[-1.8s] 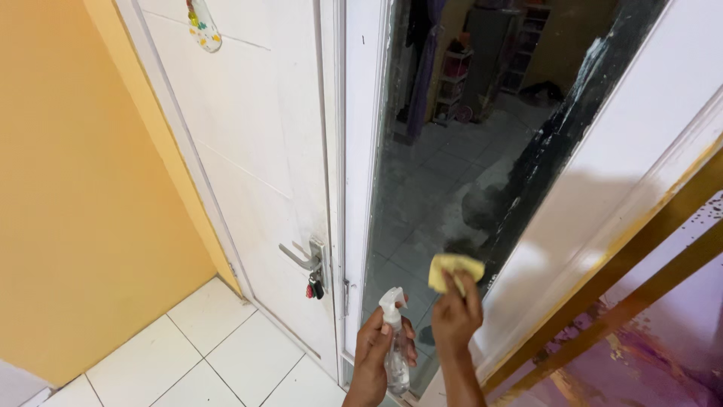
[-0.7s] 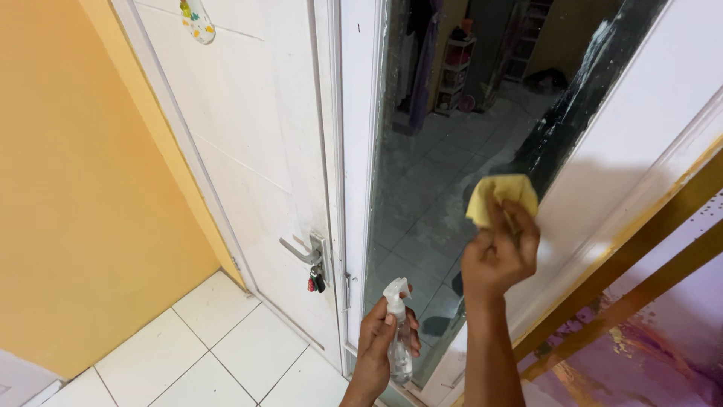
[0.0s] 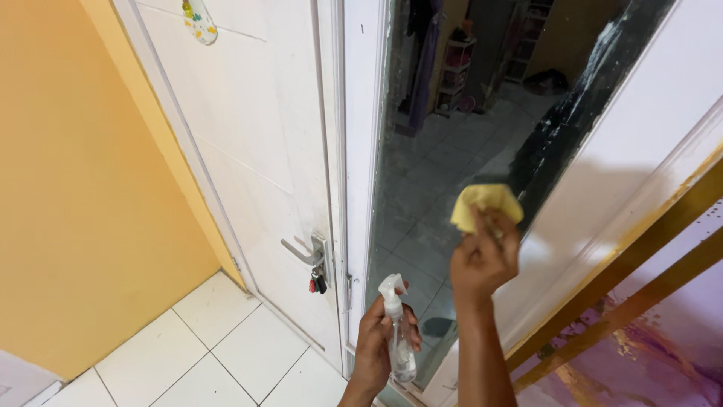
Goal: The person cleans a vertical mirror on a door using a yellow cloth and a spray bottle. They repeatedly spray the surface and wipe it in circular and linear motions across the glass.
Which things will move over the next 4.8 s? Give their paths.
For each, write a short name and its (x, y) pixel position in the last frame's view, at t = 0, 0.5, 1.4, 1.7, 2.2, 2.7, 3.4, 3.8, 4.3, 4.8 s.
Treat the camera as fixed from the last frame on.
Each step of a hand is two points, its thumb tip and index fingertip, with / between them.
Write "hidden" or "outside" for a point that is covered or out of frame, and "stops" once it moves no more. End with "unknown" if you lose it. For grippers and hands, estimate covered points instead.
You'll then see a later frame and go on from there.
yellow cloth: (485, 205) (441, 260) (472, 202) (445, 244) (480, 197) (450, 235) (455, 233) (456, 229) (471, 188) (428, 254)
clear spray bottle: (399, 328) (395, 327) (392, 303) (392, 303) (385, 306) stops
left hand: (387, 315)/(406, 286) (384, 309)/(406, 288) (397, 293)/(404, 283) (399, 293)/(404, 292) (401, 293)/(401, 282) (402, 296)/(400, 291) stops
right hand: (481, 232)/(474, 208) (441, 280)/(434, 261) (467, 231)/(461, 209) (444, 267)/(436, 245) (476, 227)/(468, 201) (449, 256)/(443, 238) (454, 255)/(446, 238) (453, 255)/(446, 230) (470, 219)/(462, 192) (432, 274)/(423, 258)

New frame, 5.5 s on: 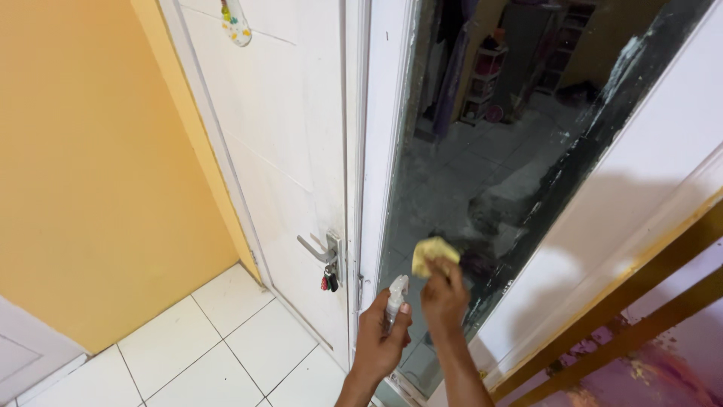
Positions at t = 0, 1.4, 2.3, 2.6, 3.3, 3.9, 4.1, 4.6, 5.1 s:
yellow cloth: (434, 254) (431, 246) (474, 191) (425, 250) (427, 252) (453, 221) (414, 255) (453, 215) (477, 196)
left hand: (407, 304)/(405, 287) (394, 297)/(402, 275) stops
right hand: (434, 276)/(427, 257) (433, 265)/(424, 248) (472, 218)/(465, 195) (426, 268)/(420, 251) (426, 273)/(419, 251) (452, 242)/(445, 220) (409, 273)/(406, 256) (454, 240)/(444, 214) (470, 222)/(465, 201)

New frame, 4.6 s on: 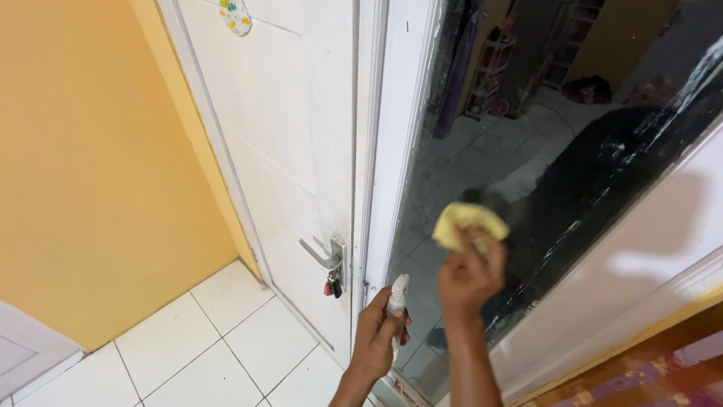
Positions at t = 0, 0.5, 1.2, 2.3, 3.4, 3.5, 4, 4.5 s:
yellow cloth: (468, 224) (495, 206) (473, 209) (420, 251) (448, 196) (462, 183) (414, 233) (407, 250)
right hand: (467, 250)/(458, 224) (486, 233)/(483, 212) (468, 233)/(464, 215) (422, 271)/(415, 254) (453, 226)/(442, 206) (465, 212)/(456, 192) (417, 259)/(412, 241) (407, 272)/(401, 255)

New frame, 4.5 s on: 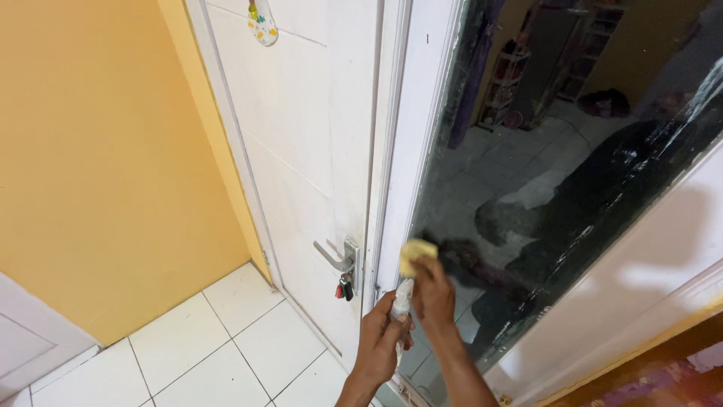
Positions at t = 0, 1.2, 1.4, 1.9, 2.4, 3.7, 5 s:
yellow cloth: (417, 256) (479, 203) (437, 260) (493, 210) (481, 208) (461, 261) (455, 289)
clear spray bottle: (400, 319) (401, 321) (404, 319) (401, 321) (407, 323) (407, 328) (415, 326)
left hand: (402, 317)/(410, 293) (403, 316)/(412, 292) (407, 317)/(415, 294) (402, 317)/(410, 292) (410, 319)/(419, 294) (409, 325)/(419, 300) (417, 322)/(426, 300)
right hand: (417, 277)/(411, 260) (477, 229)/(468, 207) (441, 277)/(433, 261) (488, 238)/(485, 216) (484, 235)/(475, 215) (463, 283)/(458, 265) (458, 305)/(451, 287)

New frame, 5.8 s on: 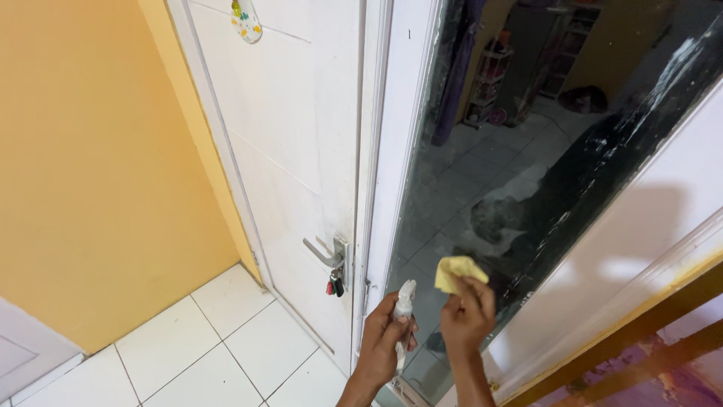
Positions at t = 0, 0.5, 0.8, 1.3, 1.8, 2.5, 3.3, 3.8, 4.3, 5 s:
yellow cloth: (459, 272) (471, 255) (475, 244) (456, 278) (491, 231) (493, 240) (478, 275) (524, 207) (486, 257) (487, 274)
left hand: (403, 318)/(412, 294) (406, 317)/(415, 295) (407, 318)/(417, 294) (406, 317)/(416, 294) (409, 316)/(418, 291) (413, 316)/(423, 292) (414, 319)/(424, 294) (416, 320)/(427, 296) (414, 321)/(424, 298) (412, 323)/(421, 298)
right hand: (459, 291)/(456, 272) (466, 276)/(466, 256) (471, 267)/(468, 246) (456, 293)/(453, 274) (486, 257)/(485, 233) (489, 260)/(487, 240) (473, 292)/(474, 272) (515, 232)/(517, 207) (481, 278)/(482, 259) (482, 289)/(481, 274)

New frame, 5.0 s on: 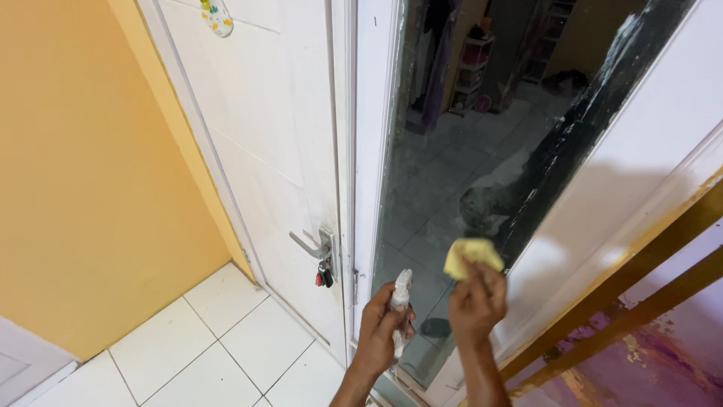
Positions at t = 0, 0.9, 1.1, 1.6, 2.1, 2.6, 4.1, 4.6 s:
yellow cloth: (472, 257) (484, 229) (445, 283) (499, 210) (428, 258) (418, 271) (392, 259) (422, 217)
clear spray bottle: (399, 312) (397, 312) (393, 313) (393, 310) (385, 311) (379, 305) (363, 296) (363, 295)
left hand: (400, 308)/(409, 283) (398, 307)/(408, 285) (395, 307)/(403, 285) (394, 305)/(403, 282) (385, 306)/(394, 283) (379, 298)/(388, 276) (362, 289)/(366, 267) (362, 288)/(366, 265)
right hand: (468, 272)/(466, 257) (479, 254)/(475, 232) (440, 299)/(440, 279) (486, 235)/(489, 214) (428, 275)/(423, 260) (418, 281)/(415, 265) (388, 279)/(387, 258) (421, 238)/(416, 217)

